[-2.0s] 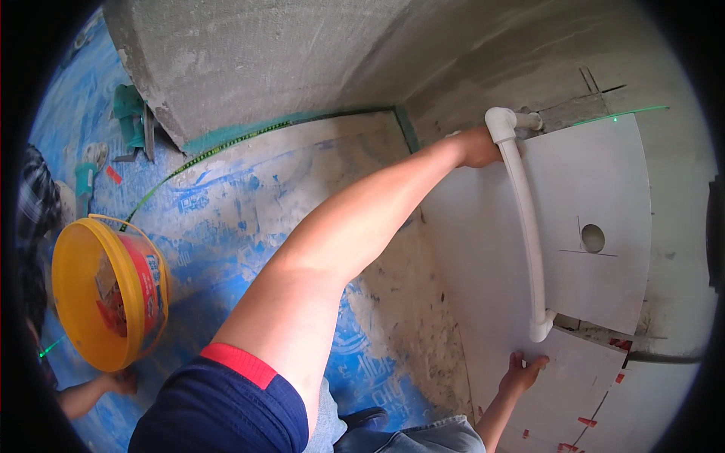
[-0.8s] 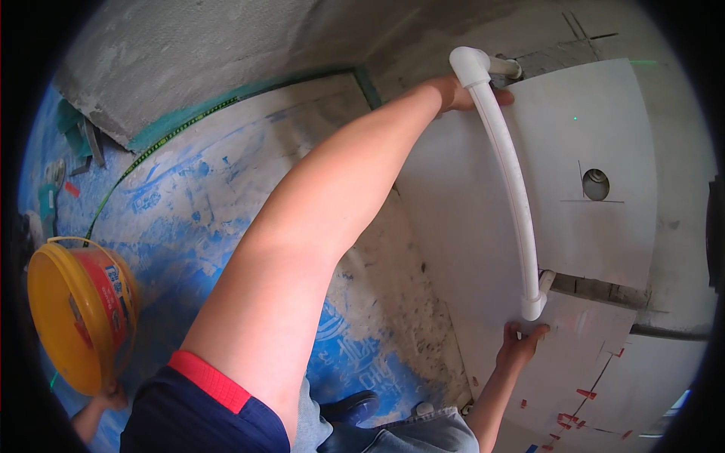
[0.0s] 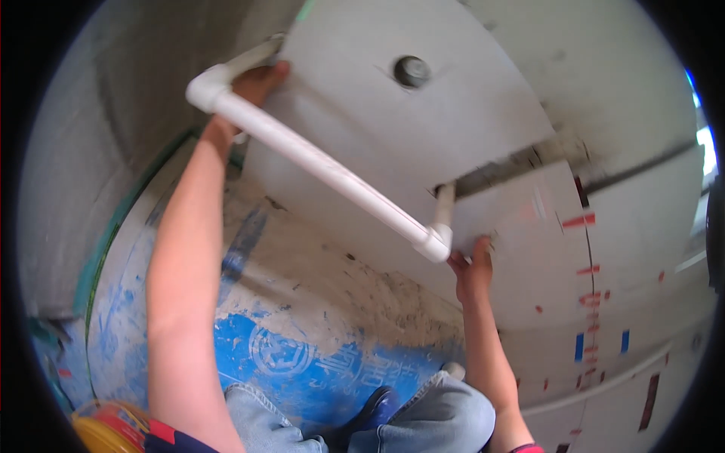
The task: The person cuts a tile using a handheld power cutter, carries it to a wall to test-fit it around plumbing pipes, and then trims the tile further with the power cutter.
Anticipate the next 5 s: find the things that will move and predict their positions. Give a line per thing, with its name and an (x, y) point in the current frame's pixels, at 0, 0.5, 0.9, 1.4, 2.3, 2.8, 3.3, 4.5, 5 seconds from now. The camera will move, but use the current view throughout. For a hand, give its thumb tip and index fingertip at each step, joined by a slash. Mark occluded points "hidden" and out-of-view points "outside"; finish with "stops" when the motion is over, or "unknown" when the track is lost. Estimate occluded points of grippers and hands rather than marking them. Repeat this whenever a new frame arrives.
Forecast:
large white tile with cutouts: (413, 170) (403, 152) (455, 188) (465, 188) (423, 159) (463, 182) (419, 159) (404, 145) (395, 140)
yellow-green wire loop: hidden (505, 245) (505, 245) (506, 249) (499, 233) stops
left hand: (294, 66)/(283, 70) (233, 166)/(224, 166) (485, 94)/(512, 40) (472, 99)/(475, 34) (462, 79)/(486, 21) (460, 82)/(488, 25) (410, 108)/(408, 82) (306, 124)/(271, 96) (302, 122)/(272, 89)
right hand: (487, 238)/(473, 239) (467, 242)/(460, 244) (470, 241)/(459, 241) (495, 235)/(482, 224) (485, 239)/(478, 237) (480, 246)/(473, 244) (464, 235)/(461, 242) (447, 232)/(454, 248) (452, 233)/(459, 247)

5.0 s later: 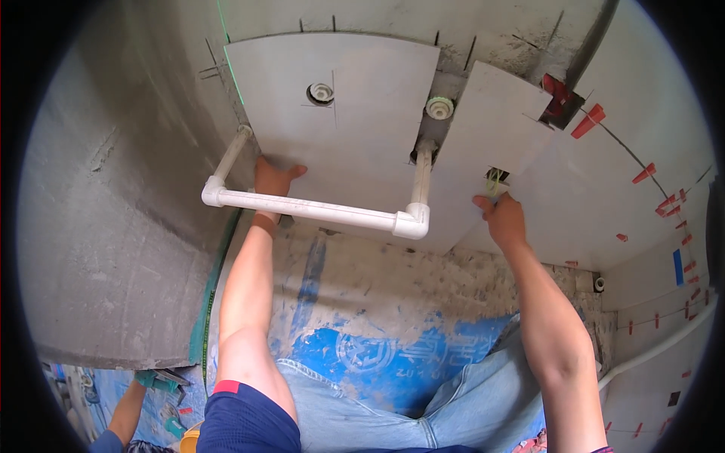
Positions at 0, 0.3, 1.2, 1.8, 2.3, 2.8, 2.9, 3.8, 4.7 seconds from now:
left hand: (304, 167)/(272, 155) (303, 168)/(274, 155) (295, 168)/(264, 157) (295, 166)/(265, 158) (296, 164)/(267, 159) (303, 163)/(267, 154) (309, 155)/(266, 143) (309, 151)/(267, 145) (304, 148)/(276, 144)
right hand: (476, 197)/(495, 205) (476, 193)/(493, 200) (490, 198)/(489, 201) (485, 189)/(491, 198) (480, 187)/(492, 200) (486, 195)/(492, 201) (499, 199)/(507, 208) (503, 85)/(525, 67) (499, 81)/(517, 61)

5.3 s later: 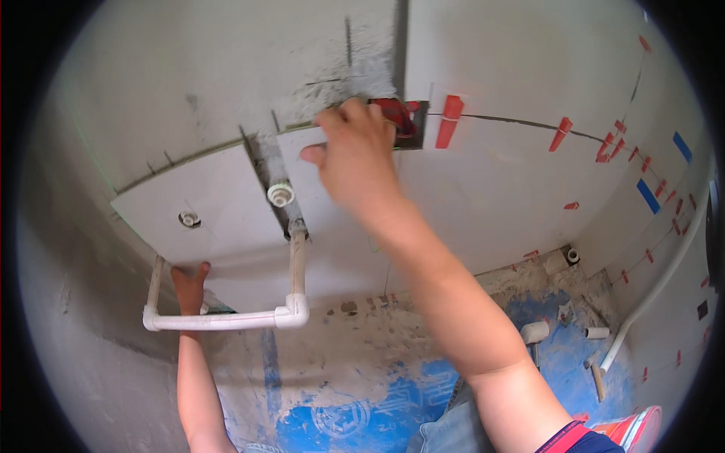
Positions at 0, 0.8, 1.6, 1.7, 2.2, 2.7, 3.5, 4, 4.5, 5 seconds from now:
left hand: (206, 265)/(184, 264) (205, 265)/(183, 265) (210, 263)/(186, 261) (211, 263)/(185, 262) (203, 262)/(184, 261) (192, 258)/(183, 264) stops
right hand: (311, 152)/(321, 128) (284, 152)/(293, 124) (332, 187)/(350, 178) (372, 156)/(389, 158) (402, 151)/(399, 146) (407, 156)/(400, 139) (403, 154)/(399, 136) (404, 161)/(397, 140) (417, 165)/(402, 142) (395, 156)/(396, 142)

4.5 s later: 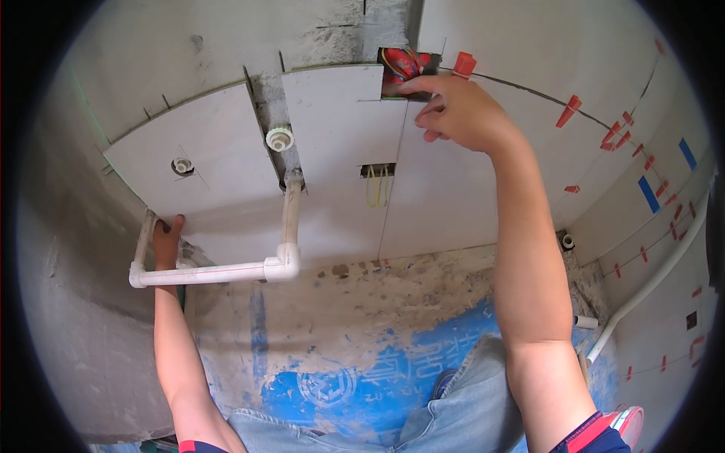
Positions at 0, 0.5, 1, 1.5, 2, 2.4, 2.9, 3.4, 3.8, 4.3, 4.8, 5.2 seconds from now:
large white tile with cutouts: (263, 187) (264, 186) (268, 182) (265, 185) (273, 187) (278, 193) (276, 187) (268, 190) stops
left hand: (182, 216)/(174, 229) (186, 212)/(176, 226) (189, 212)/(177, 223) (190, 212)/(179, 224) (191, 208)/(182, 218) (190, 208)/(179, 207) (194, 204)/(182, 202) (192, 210)/(178, 211) (192, 209)/(180, 211) (192, 214)/(182, 220) stops
right hand: (425, 118)/(410, 94) (402, 107)/(405, 95) (405, 101)/(409, 92) (405, 102)/(411, 95) (411, 95)/(419, 91) (410, 90)/(423, 95) (407, 87)/(430, 94) (403, 98)/(420, 101) (401, 98)/(418, 101) (398, 108)/(412, 104) (396, 106)/(413, 101) (399, 100)/(420, 102)

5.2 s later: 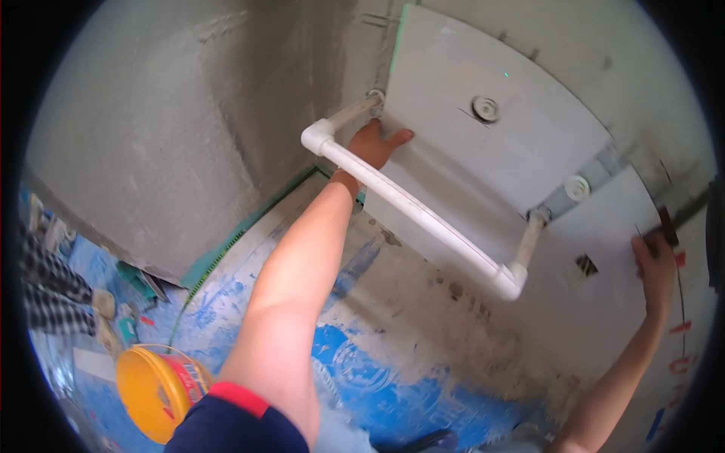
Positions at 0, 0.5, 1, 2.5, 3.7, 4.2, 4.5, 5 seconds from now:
large white tile with cutouts: (510, 193) (523, 196) (529, 201) (523, 203) (496, 187) (509, 191) (518, 195) (516, 208)
left hand: (410, 134)/(380, 128) (413, 127)/(388, 120) (411, 130)/(397, 116) (406, 133)/(391, 122) (390, 124)/(367, 127) (408, 131)/(381, 127) (408, 128)/(385, 124) (400, 122)/(389, 132)
right hand: (637, 237)/(640, 249) (645, 241)/(650, 246) (650, 252)/(655, 253) (646, 255)/(659, 253) (634, 240)/(649, 233) (637, 244)/(652, 238) (639, 248)/(651, 243) (641, 250)/(645, 250)

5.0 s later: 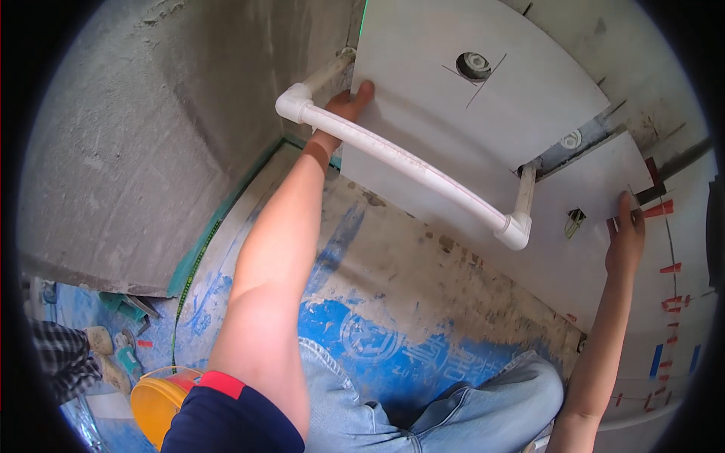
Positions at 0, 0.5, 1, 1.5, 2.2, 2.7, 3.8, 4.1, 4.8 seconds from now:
large white tile with cutouts: (498, 159) (490, 155) (489, 150) (491, 157) (487, 165) (491, 169) (481, 180) stops
left hand: (371, 83)/(357, 95) (354, 81)/(350, 94) (345, 75)/(351, 87) (351, 75)/(356, 88) (349, 75)/(358, 88) (353, 72)/(351, 82) (303, 151)/(291, 138) (329, 142)/(316, 123) (312, 139)/(308, 125)
right hand: (626, 195)/(629, 194) (622, 190)/(616, 193) (620, 189)/(614, 188) (625, 198)/(619, 198) (632, 205)/(626, 209) (630, 209)/(626, 212) (597, 305)/(595, 292) (530, 351)/(532, 331) (527, 345)/(528, 331)

